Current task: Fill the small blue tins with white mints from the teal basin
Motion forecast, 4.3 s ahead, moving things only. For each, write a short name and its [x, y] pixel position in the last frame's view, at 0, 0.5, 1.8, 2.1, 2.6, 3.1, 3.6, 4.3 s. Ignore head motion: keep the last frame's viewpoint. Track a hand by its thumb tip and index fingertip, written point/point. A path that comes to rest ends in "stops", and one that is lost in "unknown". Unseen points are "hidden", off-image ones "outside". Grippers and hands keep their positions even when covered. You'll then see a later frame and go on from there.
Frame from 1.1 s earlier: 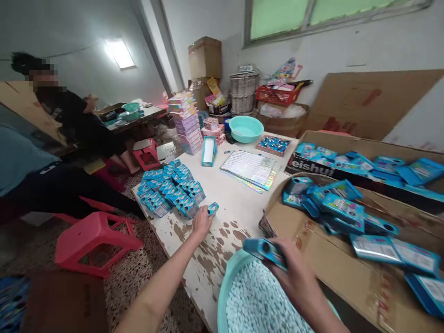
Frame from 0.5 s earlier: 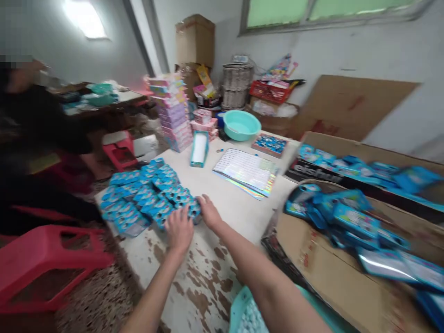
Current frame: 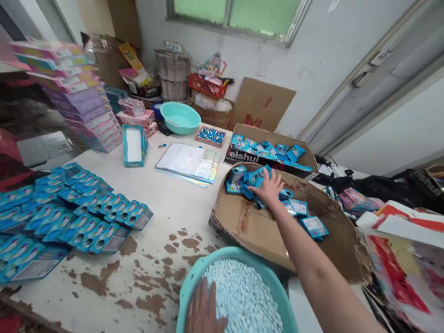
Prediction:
small blue tin: [259, 180] [325, 251] outside outside outside outside outside outside
right hand: [250, 182]/[262, 170] [318, 253]/[306, 234] outside outside outside outside/[269, 326] outside/[274, 329] outside

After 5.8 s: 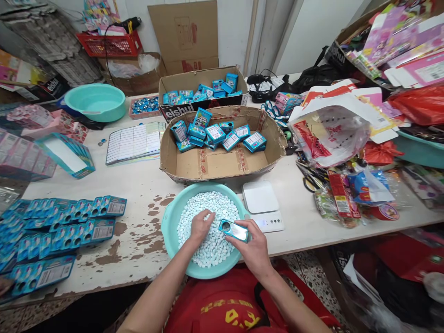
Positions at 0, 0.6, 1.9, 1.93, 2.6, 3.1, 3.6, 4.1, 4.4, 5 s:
small blue tin: [234, 231] [221, 226] [230, 224] [228, 227] [269, 188] stops
small blue tin: [215, 134] [215, 134] [215, 134] [215, 134] [216, 131] [263, 206] [247, 248] [228, 226] [222, 226] [223, 223]
left hand: [216, 212]/[212, 218] [203, 199]/[202, 203] [212, 200]/[211, 203] [214, 203]/[212, 204] [223, 131]/[218, 132] [232, 218]/[233, 206] [227, 207]/[223, 206] [207, 200]/[208, 206] [207, 198]/[207, 202] [211, 193]/[210, 199]
right hand: [227, 235]/[234, 225] [213, 230]/[218, 220] [224, 231]/[231, 217] [224, 232]/[230, 218] [271, 189]/[283, 182] [245, 209]/[259, 191] [258, 222]/[229, 231] [227, 230]/[230, 219] [220, 229]/[221, 219] [222, 229]/[224, 218]

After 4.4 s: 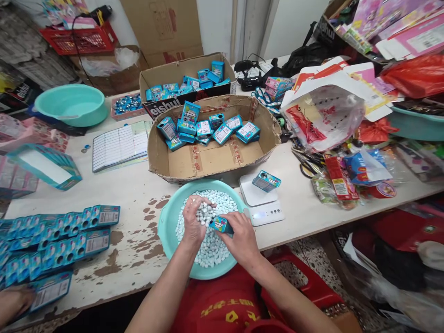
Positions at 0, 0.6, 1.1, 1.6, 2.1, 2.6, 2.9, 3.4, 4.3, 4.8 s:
small blue tin: [221, 225] [221, 222] [221, 222] [227, 225] [234, 235] [231, 225] [218, 228] [220, 226] [223, 226] [232, 225]
left hand: [201, 198]/[203, 202] [205, 193]/[205, 199] [205, 198]/[206, 201] [211, 201]/[214, 201] [220, 195]/[219, 194] [210, 207]/[207, 213] [198, 204]/[199, 208] [202, 197]/[201, 203] [210, 196]/[207, 200] [201, 190]/[202, 194]
right hand: [219, 228]/[219, 218] [222, 228]/[222, 217] [221, 229]/[223, 218] [224, 231]/[226, 219] [235, 239]/[238, 227] [231, 231]/[234, 221] [221, 233]/[221, 223] [220, 231]/[219, 222] [225, 229]/[224, 222] [232, 231]/[235, 220]

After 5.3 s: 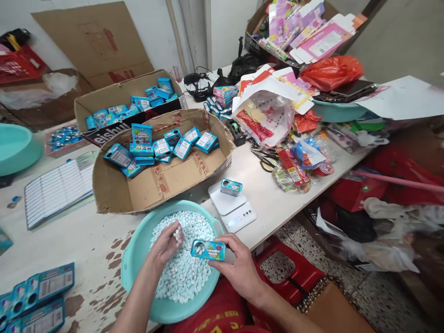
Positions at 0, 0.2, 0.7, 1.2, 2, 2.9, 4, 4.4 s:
small blue tin: [231, 188] [231, 188] [231, 188] [231, 188] [231, 188] [219, 182] [256, 255] [255, 255]
small blue tin: [209, 251] [213, 253] [245, 236] [258, 230] [274, 234] [254, 204] [233, 189] [233, 189]
left hand: [180, 222]/[177, 228] [183, 221]/[184, 223] [222, 187]/[220, 189] [223, 183]/[226, 182] [218, 190]/[215, 196] [216, 189]/[216, 189] [210, 210]/[207, 215] [218, 199]/[216, 208]
right hand: [210, 263]/[213, 244] [215, 266]/[217, 246] [245, 245]/[247, 234] [258, 237]/[260, 229] [275, 239]/[279, 231] [253, 208]/[258, 202] [251, 261]/[254, 248] [249, 260]/[252, 248]

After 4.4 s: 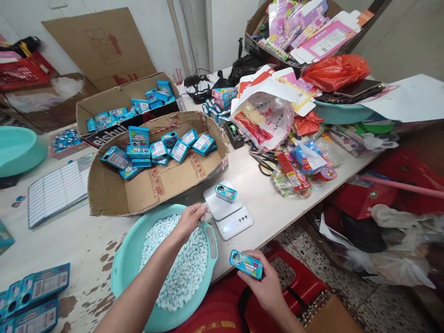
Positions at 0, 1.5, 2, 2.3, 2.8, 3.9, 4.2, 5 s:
left hand: [209, 204]/[208, 213] [228, 197]/[228, 197] [217, 188]/[219, 188] [191, 232]/[192, 232] [185, 232]/[182, 240] [209, 195]/[211, 197] [197, 218]/[198, 222] [188, 228]/[188, 229]
right hand: [240, 270]/[243, 257] [242, 262]/[246, 252] [243, 261]/[247, 251] [242, 262]/[246, 252] [239, 269]/[243, 257] [245, 262]/[249, 252] [241, 267]/[245, 256] [245, 264]/[249, 253]

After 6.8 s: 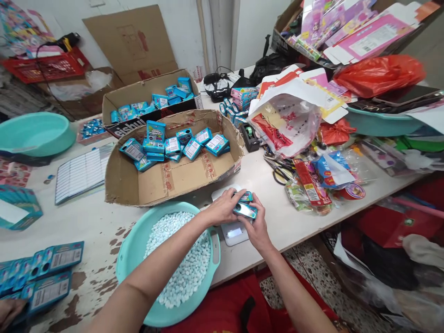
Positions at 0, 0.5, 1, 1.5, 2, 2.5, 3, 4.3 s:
small blue tin: [245, 211] [237, 213] [92, 230] [103, 230] stops
small blue tin: [245, 197] [234, 201] [68, 234] [84, 235] stops
small blue tin: [216, 144] [216, 144] [213, 145] [215, 175] [218, 219] [198, 257] [191, 251] [195, 253]
left hand: [238, 218]/[247, 191] [231, 216]/[232, 194] [95, 225]/[54, 237] [160, 242]/[155, 233] [191, 228]/[190, 227] [159, 229]/[167, 234] [164, 227]/[168, 233] [166, 228]/[169, 238]
right hand: [241, 214]/[249, 203] [254, 209]/[267, 197] [208, 144]/[213, 135] unknown

